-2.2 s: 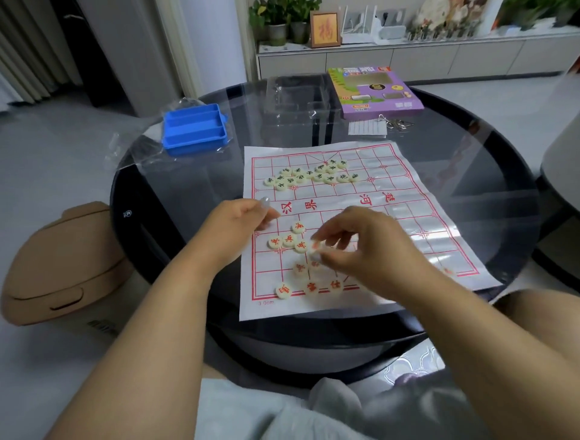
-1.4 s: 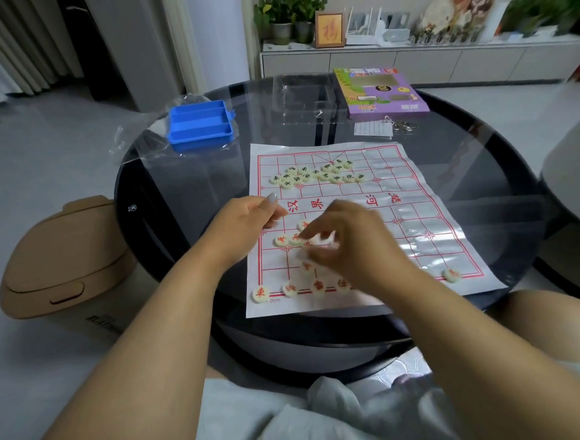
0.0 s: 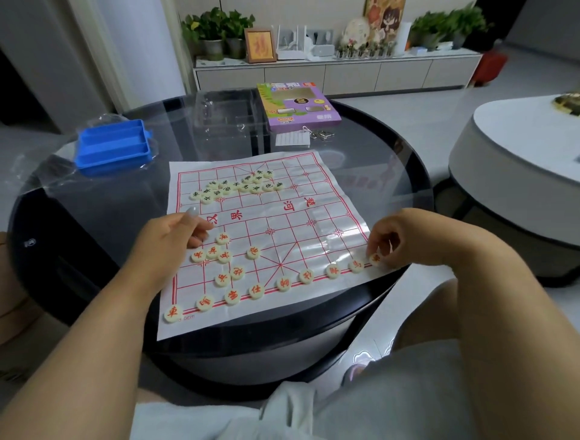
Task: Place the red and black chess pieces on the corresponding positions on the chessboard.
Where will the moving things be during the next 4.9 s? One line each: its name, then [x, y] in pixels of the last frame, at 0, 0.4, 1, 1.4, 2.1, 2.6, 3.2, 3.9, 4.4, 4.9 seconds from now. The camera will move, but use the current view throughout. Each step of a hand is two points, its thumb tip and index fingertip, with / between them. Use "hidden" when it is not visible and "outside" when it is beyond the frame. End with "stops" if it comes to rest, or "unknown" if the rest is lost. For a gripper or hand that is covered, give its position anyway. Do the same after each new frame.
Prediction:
red cannon chess piece: [253, 252] [253, 252] [253, 252] [253, 252] [253, 252] [310, 201] [333, 229] stops
red cannon chess piece: [237, 273] [237, 273] [237, 273] [237, 273] [237, 273] [237, 273] [237, 273] [237, 273] [236, 268] [229, 258]
left hand: [193, 203]/[211, 223] [193, 204]/[211, 224] [205, 250]/[205, 237] [205, 257]/[205, 239] [201, 264]/[204, 244] [201, 263]/[203, 245] [202, 259]/[204, 242] [203, 261]/[205, 242] [215, 272]/[209, 238] [220, 265]/[207, 229]
right hand: [377, 264]/[367, 258] [378, 263]/[365, 254] [275, 248]/[263, 232] [250, 256]/[246, 236] [248, 252]/[247, 239] [305, 205]/[307, 199] [340, 230]/[327, 226] [310, 228]/[305, 211] [233, 268]/[220, 257] [228, 258]/[217, 247]

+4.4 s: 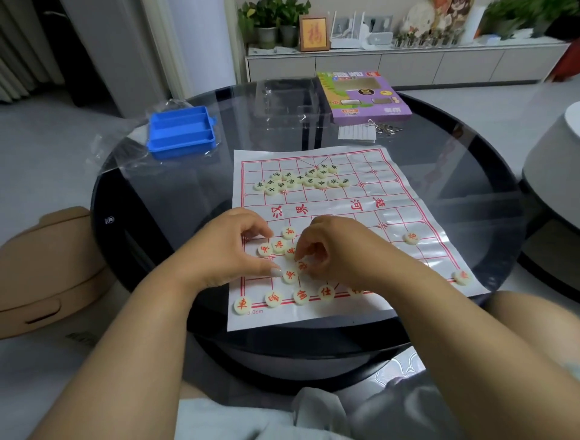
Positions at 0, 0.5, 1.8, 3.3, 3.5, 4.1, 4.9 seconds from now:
red cannon chess piece: [303, 266] [294, 255] [265, 253] stops
red soldier chess piece: [265, 249] [265, 249] [240, 241] stops
red soldier chess piece: [289, 233] [289, 233] [289, 233] [289, 233] [289, 233] [289, 233] [333, 226]
red soldier chess piece: [290, 276] hidden hidden [301, 228] [299, 231] [289, 235] [289, 235]
left hand: [283, 268]/[277, 232] [288, 262]/[274, 222] [246, 236]/[251, 221] [248, 244]/[250, 226] [248, 243]/[250, 225] [252, 246]/[253, 225] [254, 247]/[254, 225]
right hand: [302, 266]/[288, 253] [295, 255]/[284, 243] [273, 251]/[259, 236] [303, 230]/[291, 219] [300, 231]/[290, 220] [326, 215]/[311, 202] [342, 228]/[327, 223]

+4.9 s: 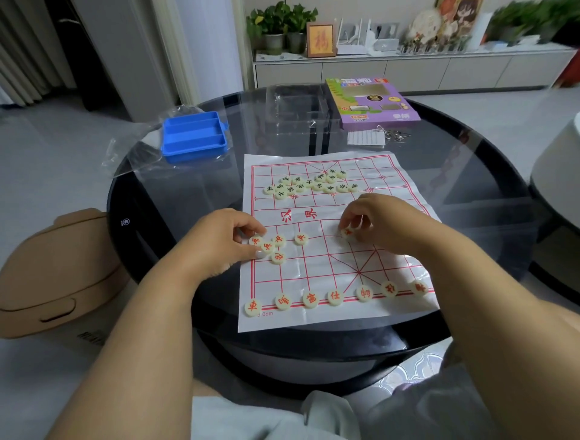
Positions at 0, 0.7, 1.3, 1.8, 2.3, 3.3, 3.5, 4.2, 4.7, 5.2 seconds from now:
red soldier chess piece: [267, 247] [267, 247] [267, 247] [267, 247] [267, 247] [266, 244] [278, 234] [414, 214] [433, 225] [430, 227]
red soldier chess piece: [278, 240] [278, 240] [291, 228] [391, 224] [390, 226] stops
left hand: [267, 250]/[267, 229] [268, 250]/[266, 228] [268, 250]/[269, 229] [265, 251]/[267, 230] [266, 251]/[267, 231] [255, 247]/[261, 233] [258, 249]/[263, 234] [286, 206]/[284, 201] [299, 207]/[297, 202] [289, 195]/[290, 193]
right hand: [353, 233]/[338, 227] [316, 230]/[306, 214] [290, 231]/[281, 218] [394, 228]/[384, 222] [377, 227]/[370, 207] [257, 240]/[266, 231] [267, 233]/[274, 225] [410, 218]/[414, 217] [430, 225]/[434, 224] [424, 208]/[424, 195]

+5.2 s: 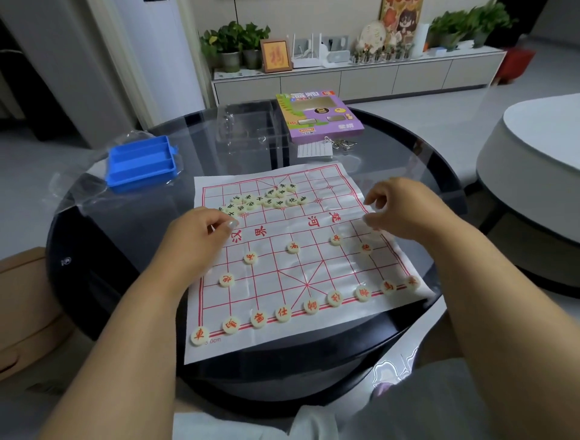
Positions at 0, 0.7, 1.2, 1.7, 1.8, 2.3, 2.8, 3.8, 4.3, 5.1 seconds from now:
black general chess piece: hidden hidden hidden hidden hidden hidden [259, 190] [275, 157] [272, 176] [268, 174]
left hand: [233, 216]/[236, 213] [205, 194]/[217, 206] [200, 192]/[215, 208] [195, 192]/[216, 208] [195, 192]/[217, 208] [192, 191]/[215, 207] [185, 188]/[207, 206] stops
right hand: [365, 214]/[365, 202] [315, 198]/[309, 189] [295, 179]/[289, 179] [267, 198]/[261, 193] [262, 203]/[253, 195] [267, 184]/[261, 181] [254, 185]/[251, 185] [269, 154]/[275, 155] [272, 177]/[267, 172] [277, 188]/[273, 185]

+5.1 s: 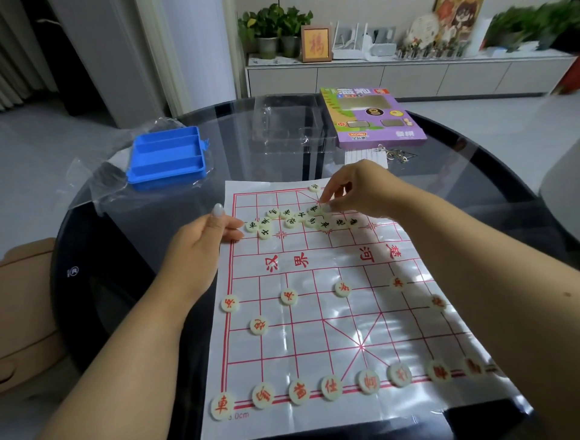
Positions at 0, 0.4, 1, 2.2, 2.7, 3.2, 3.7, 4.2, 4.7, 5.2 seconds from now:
black advisor chess piece: [302, 216] [302, 216] [317, 191] [332, 187] [332, 187] [332, 187] [332, 187] [332, 187] hidden hidden
black advisor chess piece: [264, 232] [264, 232] [264, 232] [264, 232] [264, 232] [264, 232] [264, 232] [264, 231] [301, 180] [296, 189]
right hand: [324, 206]/[320, 201] [322, 198]/[319, 195] [311, 191]/[317, 190] [340, 195]/[337, 190] [319, 196]/[314, 196] [336, 207]/[334, 203] [294, 222]/[288, 215] [253, 231]/[264, 224] [300, 179]/[300, 176] [293, 190]/[293, 183]

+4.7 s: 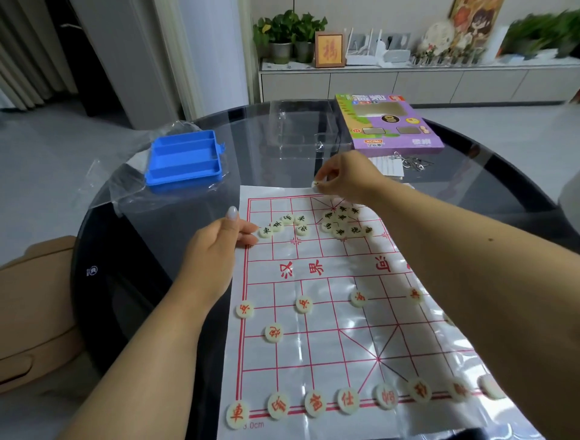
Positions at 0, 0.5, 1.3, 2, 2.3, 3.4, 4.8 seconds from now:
black advisor chess piece: [316, 186] [310, 195] stops
black elephant chess piece: [329, 216] [329, 216] [329, 216] [329, 214] [323, 208] [309, 197] [287, 196]
right hand: [315, 185]/[315, 182] [307, 196]/[307, 189] [343, 196]/[340, 191] [324, 210]/[327, 205] [318, 203]/[319, 201] [306, 199]/[311, 195] [323, 195]/[323, 192]

